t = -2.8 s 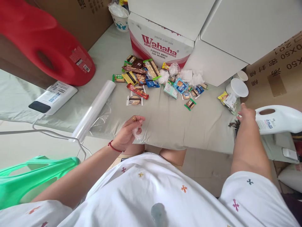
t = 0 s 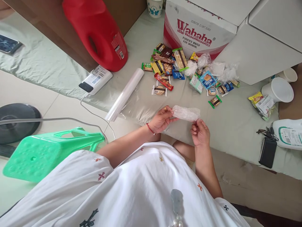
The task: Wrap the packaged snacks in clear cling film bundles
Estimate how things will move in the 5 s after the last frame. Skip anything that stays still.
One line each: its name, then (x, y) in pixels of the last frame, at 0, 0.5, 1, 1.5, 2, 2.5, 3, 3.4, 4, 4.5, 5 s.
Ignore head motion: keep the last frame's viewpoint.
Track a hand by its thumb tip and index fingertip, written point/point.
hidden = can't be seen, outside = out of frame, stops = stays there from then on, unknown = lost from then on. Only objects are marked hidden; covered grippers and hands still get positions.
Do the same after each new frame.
clear cling film sheet: (186, 113) (184, 119) (189, 118) (198, 125) (189, 129) (201, 124) (192, 121) (187, 121) (187, 121) (190, 121) (191, 122)
left hand: (175, 112)/(169, 113) (174, 110)/(173, 114) (181, 114)/(175, 116) (189, 117)/(184, 122) (196, 122)/(192, 122) (179, 111)/(175, 113) (183, 108)/(179, 111) (187, 118)/(182, 117) (170, 99)/(164, 108) (181, 114)/(178, 114) (174, 126)/(179, 113)
right hand: (197, 120)/(197, 122) (188, 118)/(188, 118) (202, 118)/(200, 122) (210, 126)/(207, 128) (203, 131)/(205, 125) (224, 134)/(223, 136) (191, 135)/(197, 129) (193, 120)/(191, 122) (212, 115)/(211, 119) (207, 112)/(206, 116) (203, 127)/(208, 121)

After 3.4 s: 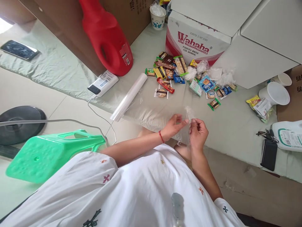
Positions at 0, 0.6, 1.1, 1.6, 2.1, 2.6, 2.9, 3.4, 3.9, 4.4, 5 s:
green-edged cracker packet: (180, 65) (180, 65) (180, 65) (180, 65) (180, 65) (180, 65) (179, 64) (200, 60) (184, 113) stops
left hand: (187, 118)/(183, 118) (171, 101)/(166, 110) (182, 115)/(179, 115) (175, 127)/(179, 114) (170, 131)/(181, 113) (172, 118)/(175, 106) stops
right hand: (194, 120)/(192, 122) (212, 116)/(211, 121) (207, 113)/(206, 117) (203, 128)/(208, 122) (210, 121)/(211, 116) (183, 130)/(179, 128) (182, 72)/(188, 70) (196, 64)/(200, 67) (187, 118)/(185, 107) (221, 101)/(219, 100) (240, 96)/(239, 94)

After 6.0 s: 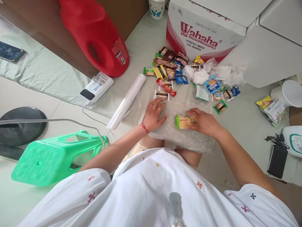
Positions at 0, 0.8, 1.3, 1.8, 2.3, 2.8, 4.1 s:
clear cling film sheet: (190, 132) (190, 132) (188, 130) (186, 132) (189, 132) (191, 136) (183, 124)
left hand: (167, 117)/(169, 105) (170, 117)/(173, 109) (176, 108)/(179, 103) (175, 104)/(173, 99) (178, 112)/(176, 113) (169, 136)/(173, 139) (168, 121)/(165, 126)
right hand: (188, 125)/(186, 113) (189, 130)/(184, 118) (192, 109)/(188, 100) (187, 131)/(185, 119) (197, 108)/(192, 101) (211, 136)/(205, 134) (192, 119)/(191, 119)

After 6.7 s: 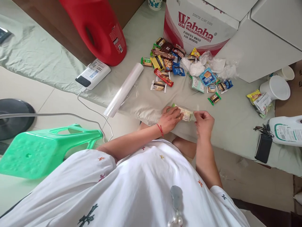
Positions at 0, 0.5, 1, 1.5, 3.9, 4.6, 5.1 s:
clear cling film sheet: (187, 115) (185, 113) (182, 111) (177, 107) hidden (277, 99) (278, 94)
green-edged cracker packet: (185, 114) (185, 113) (181, 111) (175, 106) hidden (276, 98) (277, 93)
wrapped yellow snack bundle: (253, 96) (253, 96) (253, 96) (253, 96) (253, 96) (256, 88) (256, 84)
wrapped pale green snack bundle: (263, 103) (263, 103) (263, 103) (263, 103) (263, 103) (265, 91) (266, 85)
white lidded plastic tub: (278, 88) (278, 88) (278, 88) (278, 88) (278, 88) (281, 76) (284, 73)
left hand: (178, 118)/(184, 116) (174, 119)/(183, 111) (178, 123)/(185, 113) (181, 120)/(180, 101) (171, 114)/(166, 113) (167, 118)/(167, 118) (165, 115)/(164, 112)
right hand: (194, 111)/(194, 114) (176, 122)/(177, 110) (185, 121)/(185, 111) (178, 117)/(179, 106) unknown

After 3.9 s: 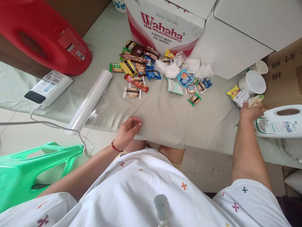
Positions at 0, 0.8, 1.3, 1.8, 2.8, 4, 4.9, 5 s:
clear cling film sheet: hidden hidden hidden (185, 64) (177, 102) (171, 116) (166, 125) (167, 124)
crumpled cling film wad: (172, 71) (172, 71) (172, 71) (172, 71) (153, 96) (151, 94) stops
wrapped yellow snack bundle: (233, 92) (234, 85) (234, 80) stops
wrapped pale green snack bundle: (242, 98) (243, 86) (243, 81) (243, 83) stops
white lidded plastic tub: (254, 83) (254, 71) (256, 68) stops
left hand: (145, 124)/(141, 123) (145, 126)/(145, 127) (141, 125)/(141, 121) (138, 129)/(144, 125) (143, 98)/(146, 98) (154, 114)/(148, 118) (154, 122)/(153, 123) (154, 118)/(158, 123)

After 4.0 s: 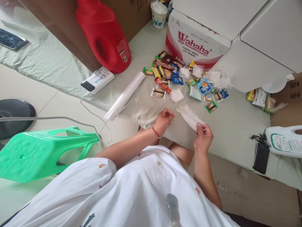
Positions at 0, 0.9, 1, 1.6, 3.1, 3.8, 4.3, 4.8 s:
clear cling film sheet: (191, 117) (188, 124) (189, 123) (182, 124) (184, 134) (186, 123) (182, 129) (177, 137)
left hand: (179, 113)/(171, 116) (179, 119)/(176, 120) (180, 116)/(180, 121) (173, 110)/(173, 118) (188, 127)/(185, 126) (184, 121)/(183, 125) (171, 118)/(170, 122) (178, 120)/(177, 125)
right hand: (198, 123)/(199, 125) (200, 123)/(197, 126) (199, 123)/(197, 127) (194, 129)/(194, 128) (191, 134)/(190, 136) (211, 132)/(199, 127) (196, 126)/(195, 126) (182, 128)/(181, 123)

